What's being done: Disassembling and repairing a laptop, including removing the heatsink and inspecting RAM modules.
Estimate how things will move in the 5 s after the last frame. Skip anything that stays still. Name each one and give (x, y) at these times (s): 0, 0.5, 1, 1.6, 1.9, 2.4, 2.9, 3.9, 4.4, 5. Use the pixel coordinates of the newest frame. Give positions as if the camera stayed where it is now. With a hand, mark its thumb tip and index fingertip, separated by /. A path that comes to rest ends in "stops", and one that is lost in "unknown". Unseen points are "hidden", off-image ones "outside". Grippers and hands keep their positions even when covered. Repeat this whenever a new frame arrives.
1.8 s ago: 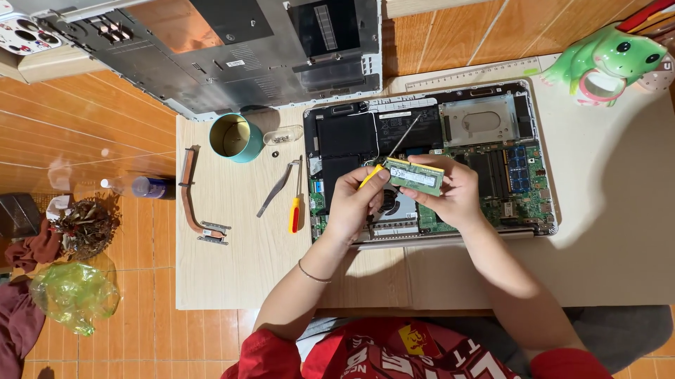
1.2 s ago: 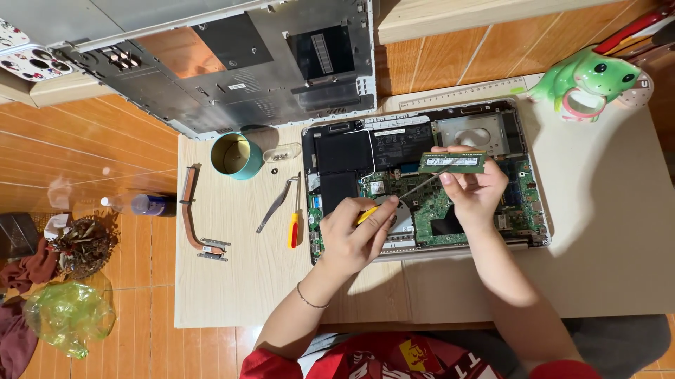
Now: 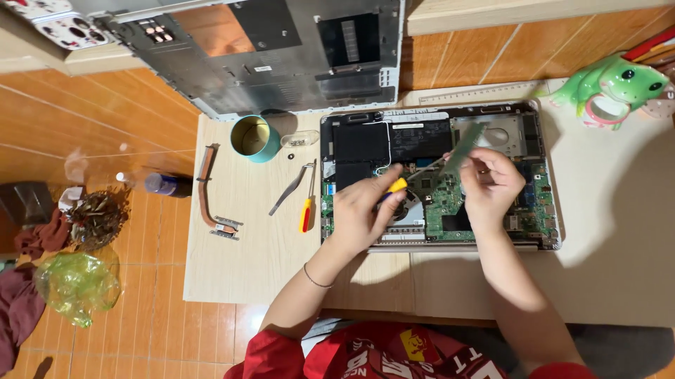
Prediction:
green RAM module: (464, 149) (410, 188) (395, 200) (395, 202) (231, 171) (246, 161) (236, 166) stops
blue RAM module: (526, 186) (526, 186) (526, 186) (526, 186) (526, 186) (526, 186) (526, 186) (523, 174) (531, 175) (535, 176)
yellow and black screwdriver: (406, 180) (386, 183) (363, 170) (359, 175) (359, 175) (359, 175) (359, 175) (365, 172) (469, 206) (369, 191)
left hand: (402, 191)/(395, 166) (387, 195)/(385, 186) (357, 186)/(356, 168) (386, 213)/(386, 203) (234, 184)/(238, 181) (245, 171)/(242, 167) (245, 190)/(244, 164) (363, 183)/(367, 167) (466, 213)/(469, 200) (475, 202)/(477, 198)
right hand: (462, 160)/(467, 149) (449, 158)/(438, 143) (401, 213)/(394, 191) (407, 210)/(405, 193) (424, 174)/(425, 168) (446, 151)/(447, 144) (472, 140)/(476, 138) (507, 181)/(513, 154) stops

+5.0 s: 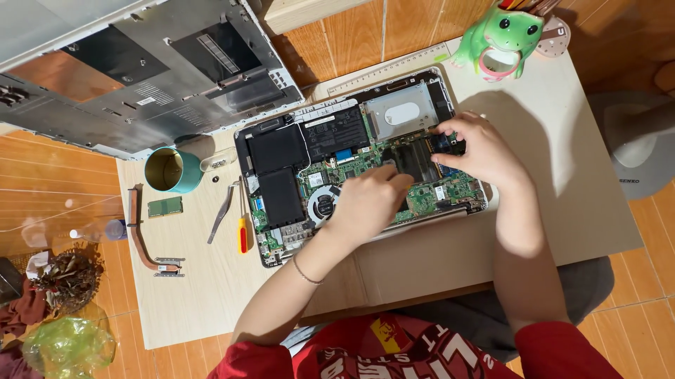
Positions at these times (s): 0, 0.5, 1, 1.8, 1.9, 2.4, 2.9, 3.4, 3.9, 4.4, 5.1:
blue RAM module: (447, 152) (447, 155) (371, 148) (341, 172) (343, 174) (341, 185) (340, 181) (343, 175) (333, 171) (337, 170) (339, 176)
yellow and black screwdriver: (299, 204) (224, 211) (218, 229) (224, 232) stops
left hand: (400, 190)/(401, 186) (230, 217)/(224, 207) (224, 236)/(216, 228) (243, 220)/(234, 211) (288, 204)/(280, 188) (333, 188)/(330, 173) (342, 192)/(342, 180) (322, 183)/(327, 175) (318, 184)/(314, 165) (330, 192)/(313, 163) (332, 198)/(319, 173)
right hand: (435, 161)/(437, 134) (446, 148)/(451, 135) (393, 139)/(389, 120) (369, 179)/(358, 146) (370, 183)/(359, 151) (352, 197)/(346, 169) (349, 187)/(342, 167) (372, 169)/(372, 153) (371, 172)/(368, 154) (371, 173)/(370, 143) (374, 172)/(371, 151)

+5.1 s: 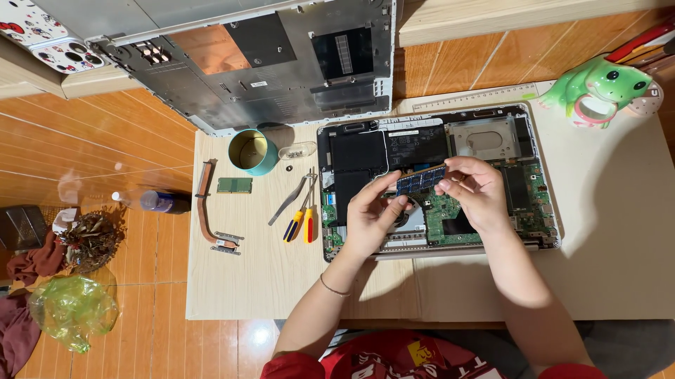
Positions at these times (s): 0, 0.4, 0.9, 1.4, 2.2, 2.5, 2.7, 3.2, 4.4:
blue RAM module: (421, 180) (417, 182) (423, 177) (414, 185) (418, 191) (416, 186) (414, 191) (411, 185) (394, 191)
left hand: (404, 200)/(399, 174) (398, 190)/(392, 161) (402, 195)/(396, 165) (409, 206)/(393, 169) (411, 204)/(412, 183) (408, 202)/(395, 170) (411, 206)/(389, 169) (399, 198)/(381, 165) (379, 199)/(362, 173)
right hand: (444, 184)/(446, 164) (443, 197)/(445, 179) (459, 180)/(453, 160) (442, 188)/(439, 168) (435, 197)/(425, 183) (445, 186)/(441, 174) (446, 190)/(436, 174) (436, 190)/(434, 172) (439, 192)/(438, 180)

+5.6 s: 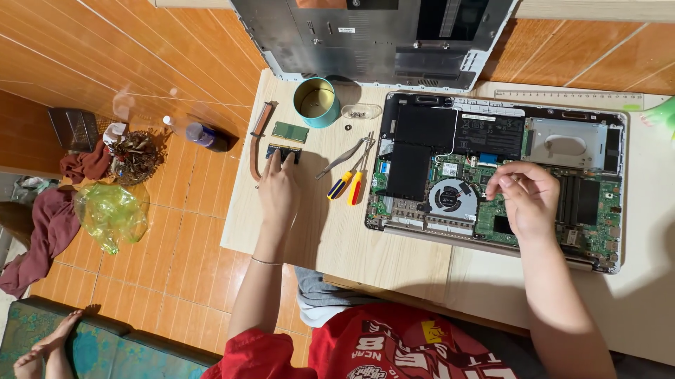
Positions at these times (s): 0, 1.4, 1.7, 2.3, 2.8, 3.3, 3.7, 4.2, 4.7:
yellow and red screwdriver: (359, 175) (359, 175) (359, 175) (359, 175) (353, 176) (350, 177) (425, 201) (508, 284) (522, 272)
left hand: (284, 173)/(289, 152) (428, 238)/(446, 215) (421, 237)/(429, 205) (357, 194)/(353, 179) (345, 183)/(343, 172) (341, 186)/(334, 183) (426, 206)/(420, 200) (501, 278)/(491, 277) (508, 277)/(507, 259)
right hand: (504, 181)/(501, 174) (562, 223)/(604, 202) (568, 215)/(616, 190) (556, 174)/(571, 156) (551, 189)/(550, 177) (596, 188)/(577, 169) (606, 190)/(589, 175) (602, 184)/(589, 173) (581, 178)/(583, 173)

